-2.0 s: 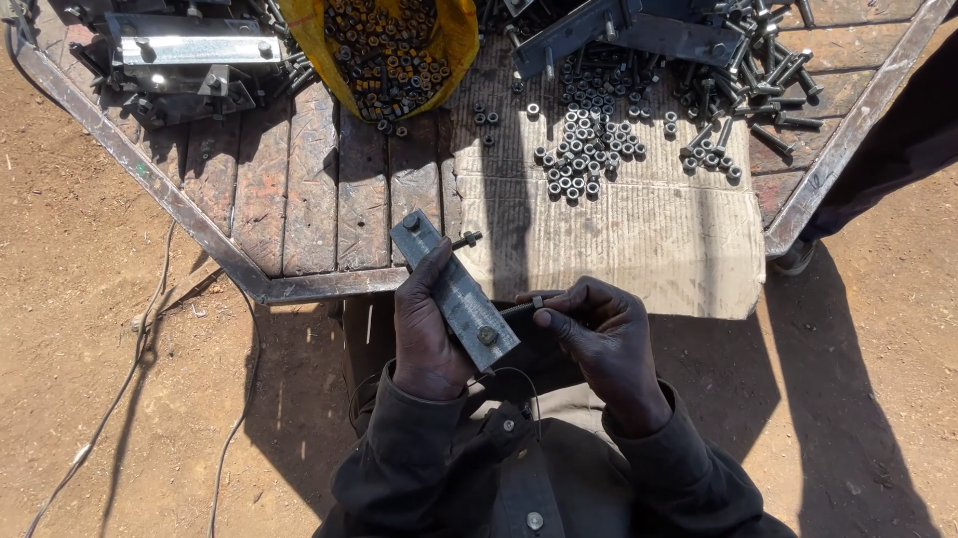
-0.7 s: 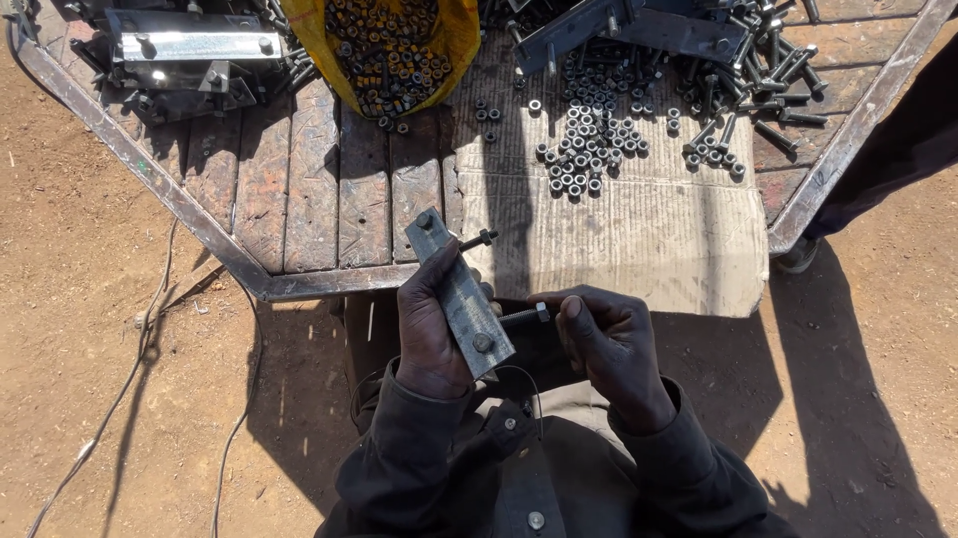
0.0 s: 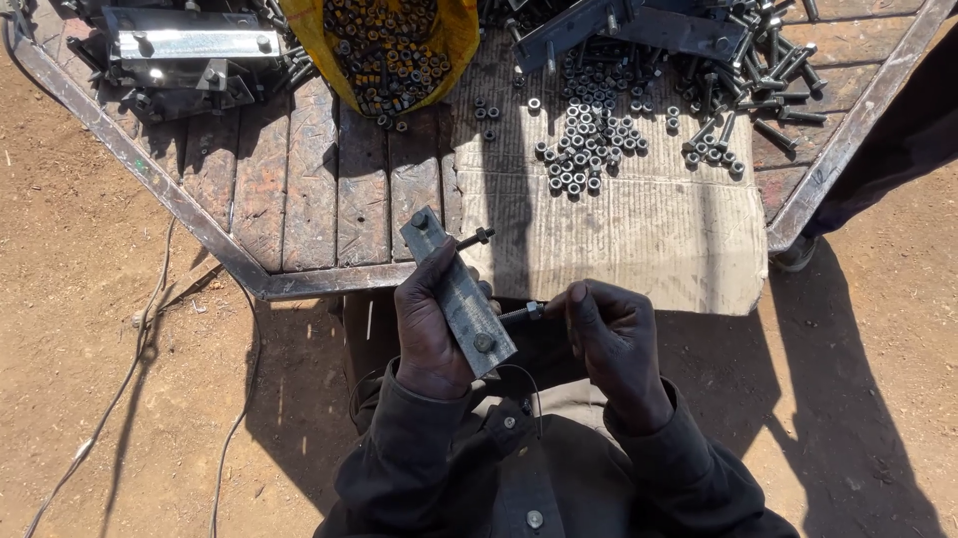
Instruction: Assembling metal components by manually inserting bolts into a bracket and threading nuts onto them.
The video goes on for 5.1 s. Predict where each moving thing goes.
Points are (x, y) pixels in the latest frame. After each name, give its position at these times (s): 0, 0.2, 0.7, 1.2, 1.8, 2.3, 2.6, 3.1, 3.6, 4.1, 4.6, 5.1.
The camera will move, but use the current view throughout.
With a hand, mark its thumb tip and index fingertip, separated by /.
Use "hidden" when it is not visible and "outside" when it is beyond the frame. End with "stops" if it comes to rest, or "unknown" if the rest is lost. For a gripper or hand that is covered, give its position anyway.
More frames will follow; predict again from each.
steel angle bracket with bolts: (458, 291) (462, 294) (467, 286) (482, 295) (506, 316) (525, 330) stops
steel hex nut: (533, 311) (532, 313) (528, 305) (536, 314) (524, 323) (543, 339) (548, 348) (534, 346) (528, 337) stops
steel hex nut: hidden hidden hidden (655, 241) (621, 246) (590, 250) (594, 252) (596, 256) (592, 256) (592, 252) (588, 252) (580, 254)
left hand: (456, 249)/(462, 262) (457, 249)/(464, 264) (503, 258)/(471, 254) (507, 285)/(469, 214) (520, 304)/(515, 224) (540, 321)/(551, 247) (545, 332)/(557, 251) (544, 329)/(564, 249) (534, 331)/(560, 258) stops
right hand: (575, 285)/(544, 307) (572, 281)/(546, 306) (500, 358)/(513, 356) (651, 258)/(644, 229) (606, 252)/(605, 256) (570, 259)/(595, 269) (574, 257)/(601, 248) (577, 260)/(601, 245) (625, 258)/(604, 257) (648, 247)/(608, 286) (656, 243)/(611, 240) (643, 241)/(601, 273)

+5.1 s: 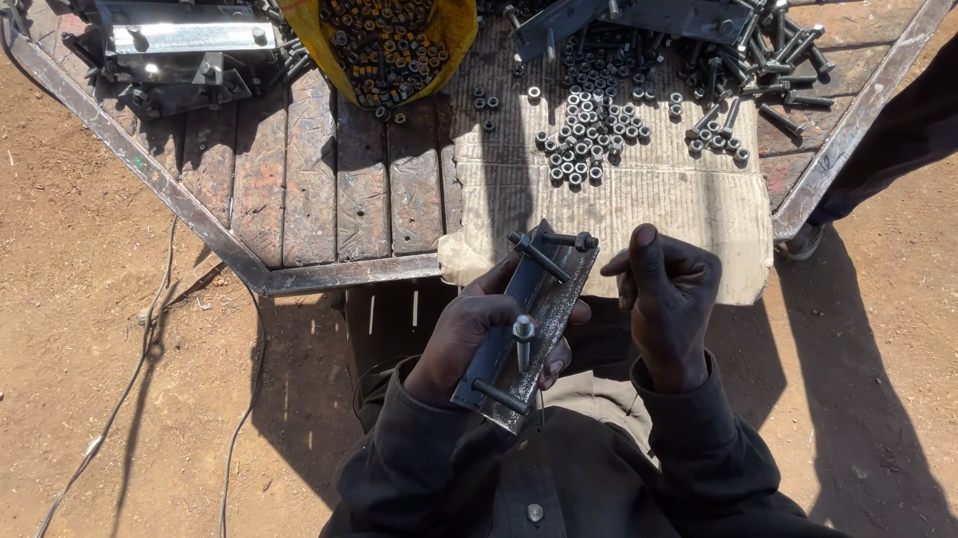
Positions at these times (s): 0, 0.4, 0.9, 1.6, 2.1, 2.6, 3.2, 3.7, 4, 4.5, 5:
steel angle bracket with bolts: (524, 327) (517, 320) (485, 304) (482, 301) (486, 302) (471, 302) (475, 302) (474, 303) (463, 298) hidden hidden
steel hex nut: (524, 329) (522, 314) (486, 270) (487, 269) (492, 272) (480, 275) (489, 274) (487, 273) (479, 271) hidden hidden
steel hex nut: (582, 242) (564, 230) (484, 210) (474, 205) (476, 204) (458, 204) (464, 203) (461, 205) (451, 206) hidden hidden
steel hex nut: hidden (633, 267) (552, 282) (522, 327) (528, 329) (513, 333) (516, 338) (506, 334) (493, 329) hidden hidden
left hand: (532, 325)/(562, 247) (529, 312)/(548, 237) (484, 279)/(466, 224) (479, 274)/(439, 212) (483, 275)/(450, 211) (468, 276)/(430, 210) (474, 275)/(435, 208) (471, 275)/(430, 208) (464, 264)/(424, 211) (177, 73)/(92, 17) (461, 15)/(461, 33)
right hand: (647, 229)/(604, 262) (647, 220)/(630, 217) (558, 288)/(544, 273) (510, 338)/(521, 312) (509, 357)/(508, 295) (525, 317)/(540, 263) (507, 349)/(507, 288) (503, 335)/(504, 290) (498, 334)/(494, 301) (541, 295)/(536, 286) (580, 143)/(634, 93)

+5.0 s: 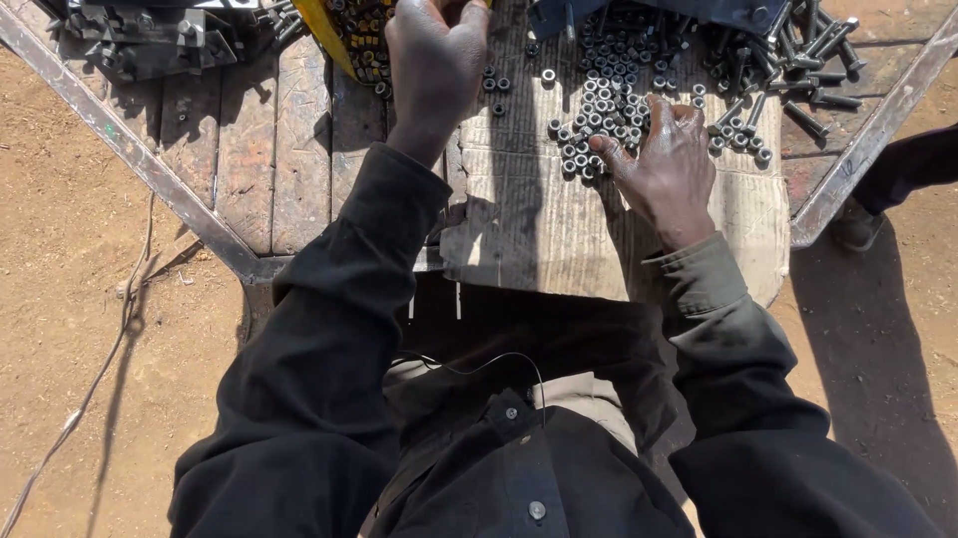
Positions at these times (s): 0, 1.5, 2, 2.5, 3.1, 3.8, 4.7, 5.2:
steel angle bracket with bolts: (566, 10) (477, 171) (441, 245) (484, 319) (513, 333) (533, 359) (521, 353) (534, 362)
steel hex nut: hidden hidden hidden (555, 221) (549, 238) hidden (572, 265) (570, 274)
left hand: outside/(478, 15) (426, 76)/(475, 106) (440, 166)/(430, 194) (458, 213)/(491, 216) (484, 232)/(510, 232) (516, 256)/(540, 255) (496, 250)/(533, 257) (516, 258)/(553, 261)
right hand: (596, 140)/(655, 88) (580, 96)/(596, 106) (669, 64)/(643, 65) (544, 223)/(552, 214) (545, 250)/(556, 252) (571, 254)/(560, 272) (588, 261)/(560, 273) (573, 263)/(563, 265)

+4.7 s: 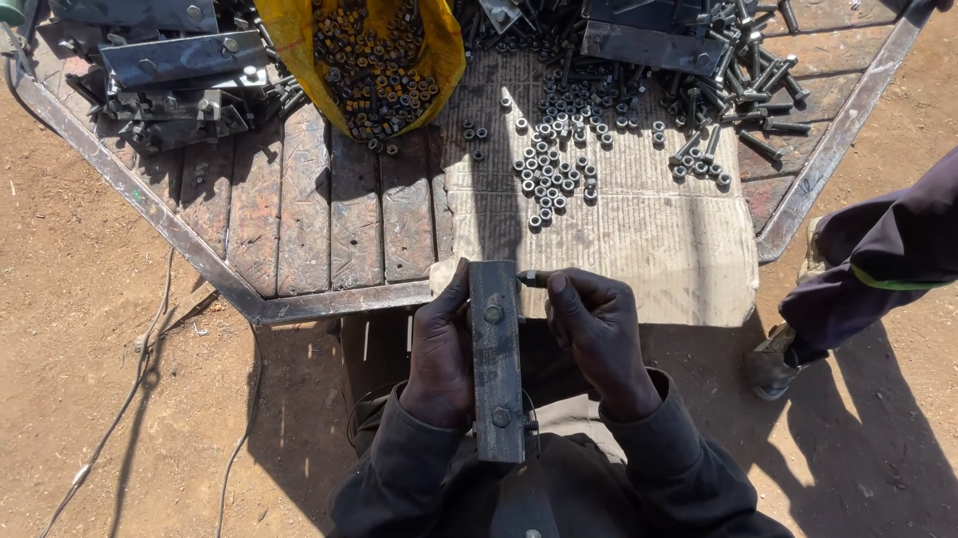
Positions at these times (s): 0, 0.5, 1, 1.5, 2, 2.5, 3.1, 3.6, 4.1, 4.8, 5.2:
steel angle bracket with bolts: (497, 362) (509, 369) (508, 371) (510, 375) (508, 374) (507, 374) (507, 378) (488, 352) (468, 354) (472, 359) (486, 362)
steel hex nut: (539, 278) (538, 286) (539, 286) (541, 291) (538, 287) (536, 291) (533, 292) (497, 267) (483, 268) (486, 269) (493, 279)
steel hex nut: hidden hidden hidden hidden hidden hidden hidden (577, 273) (562, 285) (541, 302) (542, 306)
left hand: (471, 269)/(506, 274) (488, 275)/(524, 276) (486, 276)/(520, 276) (486, 275)/(524, 279) (484, 269)/(523, 277) (482, 278)/(519, 284) (486, 276)/(521, 283) (448, 256)/(490, 275) (486, 288)/(479, 284) (474, 287)/(501, 288) (490, 292)/(501, 297)
right hand: (552, 273)/(530, 287) (539, 277)/(532, 279) (546, 285)/(529, 285) (573, 273)/(550, 303) (542, 290)/(532, 275) (550, 289)/(530, 284) (553, 290)/(531, 291) (578, 279)/(561, 251) (553, 290)/(537, 289) (540, 307)/(540, 307) (543, 307)/(540, 297)

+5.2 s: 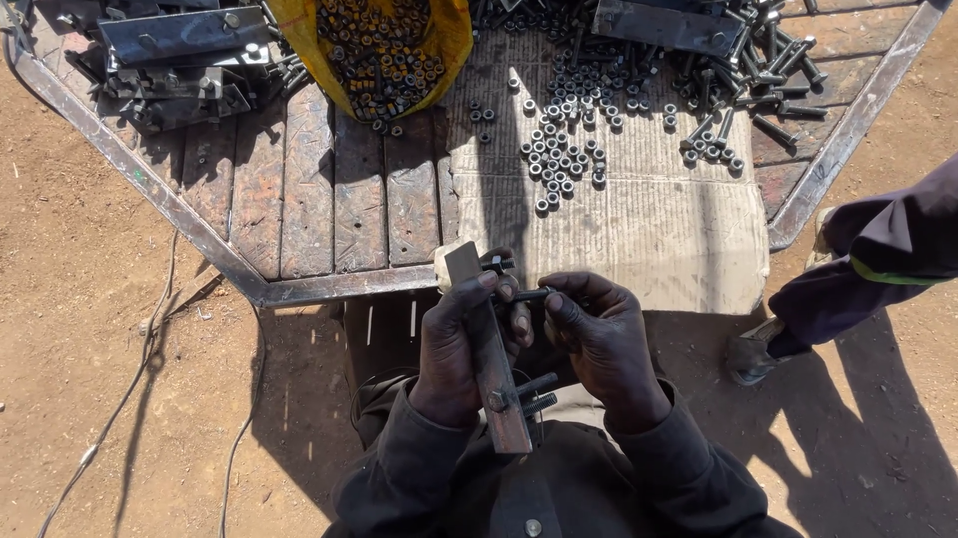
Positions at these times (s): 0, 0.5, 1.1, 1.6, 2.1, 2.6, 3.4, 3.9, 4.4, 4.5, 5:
steel angle bracket with bolts: (489, 348) (492, 359) (480, 354) (480, 354) (483, 355) (484, 354) (493, 331) (515, 313) (489, 308) (493, 311) (502, 312)
steel hex nut: (497, 265) (503, 274) (483, 267) (483, 267) (485, 268) (487, 267) (512, 252) (527, 244) (481, 226) stops
steel hex nut: (546, 293) (543, 292) (539, 291) (542, 293) (541, 294) (534, 295) (536, 282) (537, 274) (509, 248) (511, 249) (521, 250)
left hand: (494, 278)/(505, 283) (505, 283)/(518, 268) (471, 272)/(495, 261) (473, 276)/(499, 252) (474, 277)/(500, 253) (477, 276)/(502, 253) (509, 262)/(505, 277) (538, 281)/(539, 302) (517, 324)/(515, 277) (520, 328)/(520, 278) (527, 331)/(527, 284)
right hand: (547, 294)/(544, 284) (555, 285)/(537, 309) (582, 268)/(546, 270) (563, 279)/(529, 286) (576, 273)/(552, 321) (565, 272)/(528, 286) (498, 342)/(498, 363) (519, 321)/(514, 337) (599, 309)/(574, 294) (604, 306)/(567, 302) (586, 312)/(558, 319)

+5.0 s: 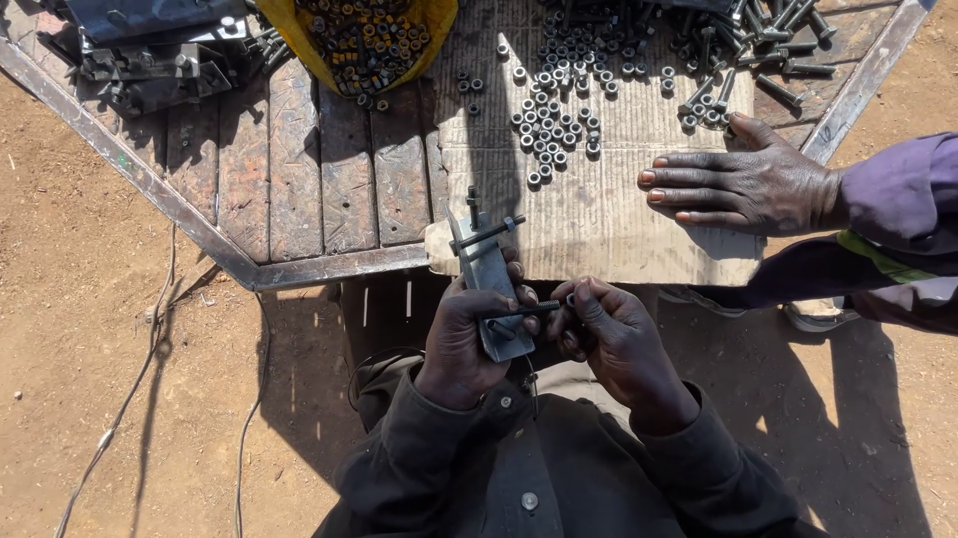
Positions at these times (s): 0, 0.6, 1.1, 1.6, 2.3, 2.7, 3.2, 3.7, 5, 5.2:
steel angle bracket with bolts: (491, 287) (489, 289) (494, 287) (480, 282) (478, 282) (474, 266) (506, 270) (460, 252) (454, 261) (457, 263)
steel hex nut: (473, 200) (459, 198) (474, 196) (445, 203) (442, 200) (420, 189) (466, 186) (454, 172) (450, 189) (456, 191)
steel hex nut: (509, 223) (499, 221) (516, 221) (495, 217) (492, 215) (474, 201) (519, 227) hidden (464, 225) (468, 228)
steel hex nut: (572, 300) (561, 301) (555, 302) (550, 303) (536, 304) (526, 275) hidden hidden hidden hidden
steel hex nut: hidden hidden hidden hidden hidden hidden hidden (565, 337) (526, 313) (527, 319)
left hand: (517, 305)/(517, 257) (517, 308)/(511, 247) (523, 318)/(524, 249) (504, 308)/(509, 241) (502, 308)/(507, 239) (492, 260)/(490, 233) (544, 257)/(516, 249) (510, 249)/(472, 239) (492, 252)/(473, 241) (495, 255)/(476, 246)
right hand: (579, 285)/(551, 293) (549, 311)/(567, 312) (564, 287)/(557, 327) (575, 290)/(546, 297) (572, 287)/(544, 288) (512, 331)/(507, 342) (533, 336)/(539, 356) (545, 316)/(537, 299) (510, 326)/(515, 304) (516, 322)/(512, 303)

